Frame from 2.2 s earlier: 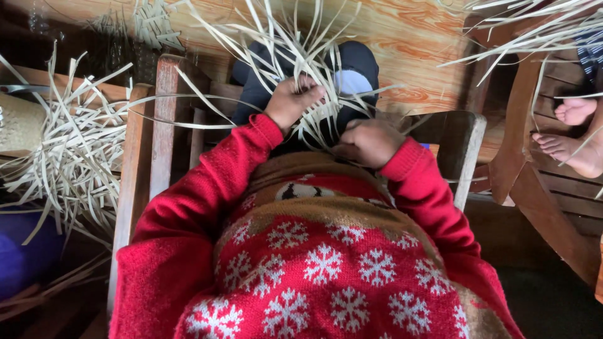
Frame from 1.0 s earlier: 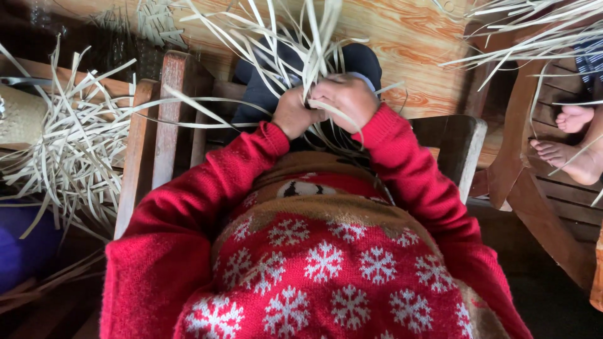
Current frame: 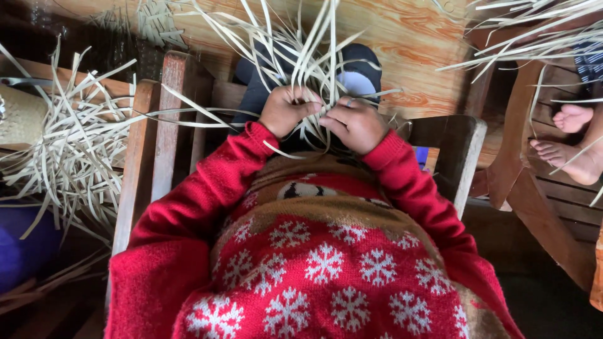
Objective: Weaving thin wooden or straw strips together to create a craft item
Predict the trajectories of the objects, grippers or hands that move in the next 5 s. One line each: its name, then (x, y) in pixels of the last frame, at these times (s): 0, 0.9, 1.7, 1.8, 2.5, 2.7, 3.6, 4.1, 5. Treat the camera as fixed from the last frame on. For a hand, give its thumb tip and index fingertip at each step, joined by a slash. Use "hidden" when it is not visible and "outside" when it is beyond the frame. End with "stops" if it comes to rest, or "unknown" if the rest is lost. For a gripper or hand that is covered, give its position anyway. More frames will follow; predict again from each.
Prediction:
partly woven straw piece: (318, 111) (313, 111) (315, 114) (316, 116) (319, 111) (321, 116) (332, 112) (319, 116) (307, 124)
left hand: (324, 106)/(323, 99) (311, 93)/(312, 99) (323, 104)/(321, 83) (323, 102)/(323, 91) (295, 65)/(290, 67) (276, 62)/(257, 62) (324, 138)/(329, 136) (363, 137)/(368, 128) (33, 172)/(28, 162)
right hand: (320, 119)/(329, 121) (314, 109)/(310, 107) (324, 113)/(321, 114) (324, 118)/(319, 119) (369, 161)/(349, 159) (412, 172)/(382, 172) (349, 148)/(352, 134) (354, 163)/(349, 185) (304, 137)/(311, 150)

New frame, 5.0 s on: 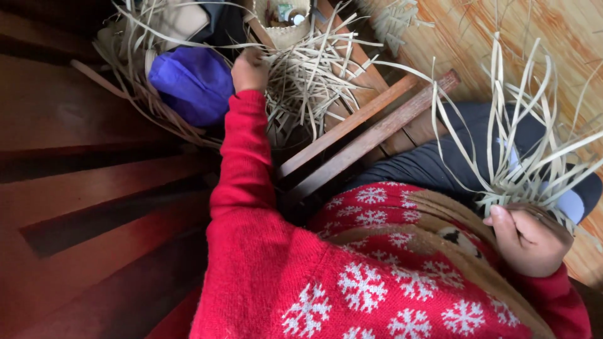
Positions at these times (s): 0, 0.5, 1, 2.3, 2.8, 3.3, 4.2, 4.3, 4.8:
partly woven straw piece: (518, 198) (519, 201) (534, 189) (512, 198) stops
long thin straw strip: (212, 45) (173, 4) hidden (558, 187) (535, 226) (503, 182) (520, 174) (521, 181) (514, 168)
left hand: (260, 62)/(263, 54) (208, 16)/(204, 8) (531, 231)/(525, 229) (573, 149)/(567, 145) (542, 221)/(545, 215) (463, 73)/(510, 44) (488, 154)/(482, 156) (496, 172)/(490, 172) (476, 111)/(474, 110)
right hand: (503, 204)/(493, 217) (498, 209)/(496, 220) (524, 224)/(528, 206) (560, 240)/(551, 233) (540, 238)/(536, 237) (558, 246)/(550, 240) outside outside (553, 239)/(548, 238)

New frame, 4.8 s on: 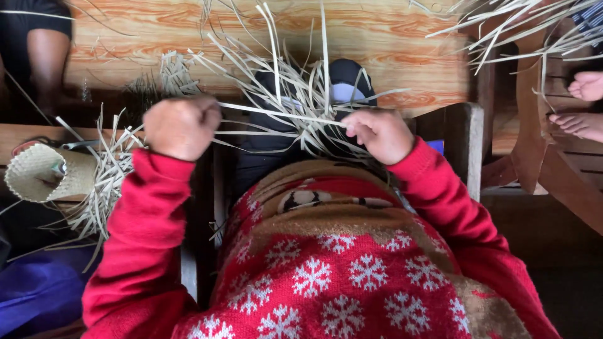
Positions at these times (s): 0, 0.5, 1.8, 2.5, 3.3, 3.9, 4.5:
long thin straw strip: (278, 115) (303, 116) (230, 124) (217, 151) (281, 146) (277, 134) (267, 140)
left hand: (215, 110)/(216, 109) (287, 132)/(280, 108) (212, 91)/(231, 81) (127, 84)/(141, 81) (277, 148)/(271, 150) (174, 134)/(166, 126) (259, 119)/(276, 115)
right hand: (351, 126)/(345, 130) (357, 126)/(350, 129) (312, 185)/(312, 185) (321, 192)/(316, 193) (320, 160)/(321, 163) (379, 146)/(373, 150) (321, 184)/(318, 183)

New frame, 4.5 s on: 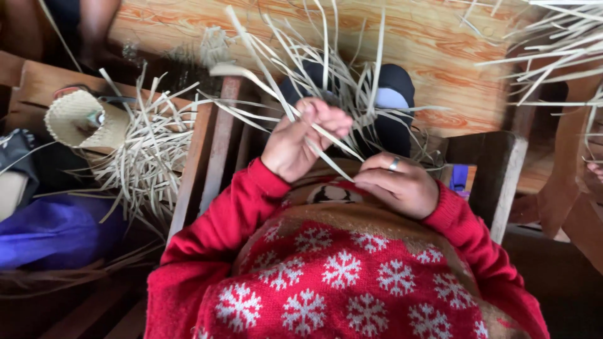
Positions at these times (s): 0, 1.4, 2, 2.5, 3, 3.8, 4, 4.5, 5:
long thin straw strip: (316, 130) (338, 134) hidden hidden hidden hidden hidden hidden hidden
left hand: (311, 108)/(329, 107) (326, 125)/(328, 122) (352, 119)/(352, 118) (355, 127)/(344, 114) (366, 113)/(362, 109) (363, 107)/(355, 109) (362, 105)/(358, 107) (342, 129)/(343, 122) (345, 123)/(349, 119)
right hand: (360, 183)/(357, 182) (372, 154)/(372, 154) (383, 116)/(379, 107) (379, 118)/(379, 117) (373, 123)/(374, 119) (368, 110)/(368, 101) (367, 113)/(367, 110) (369, 111)/(372, 112) (370, 115)/(372, 112)

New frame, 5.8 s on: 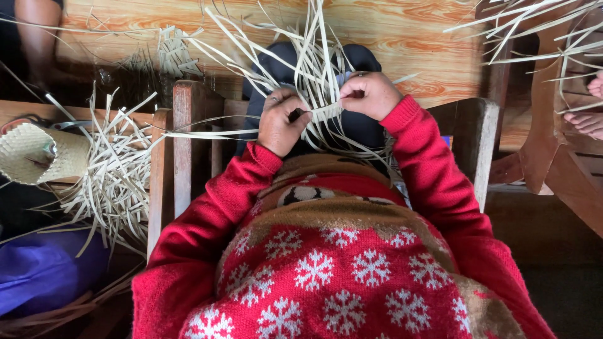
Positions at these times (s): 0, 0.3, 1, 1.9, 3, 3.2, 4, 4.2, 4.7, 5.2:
left hand: (309, 113)/(307, 106) (312, 115)/(304, 106) (313, 111)/(316, 107) (317, 112)/(319, 106) (324, 112)/(323, 113) (324, 115)/(324, 114) (320, 113)/(322, 109) (324, 114)/(323, 111) stops
right hand: (338, 103)/(340, 99) (339, 104)/(340, 100) (315, 105)/(315, 96) (331, 117)/(332, 118) (330, 107)/(330, 102) (325, 103)/(327, 100) (327, 122)/(330, 121) (329, 113)/(325, 111) (339, 104)/(341, 99) (343, 105)/(342, 99)

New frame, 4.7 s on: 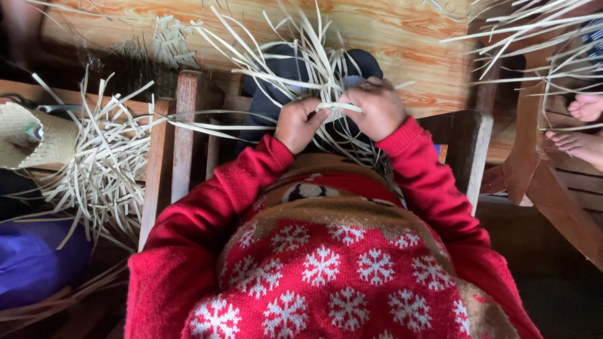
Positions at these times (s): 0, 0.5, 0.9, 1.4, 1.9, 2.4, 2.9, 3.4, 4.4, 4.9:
right hand: (345, 106)/(347, 101) (350, 106)/(349, 100) (335, 127)/(335, 122) (337, 124)/(343, 128) (336, 117)/(332, 118) (341, 109)/(345, 99) (335, 115)/(339, 115) (336, 101)/(340, 87) (329, 104)/(341, 107) (343, 104)/(344, 95)

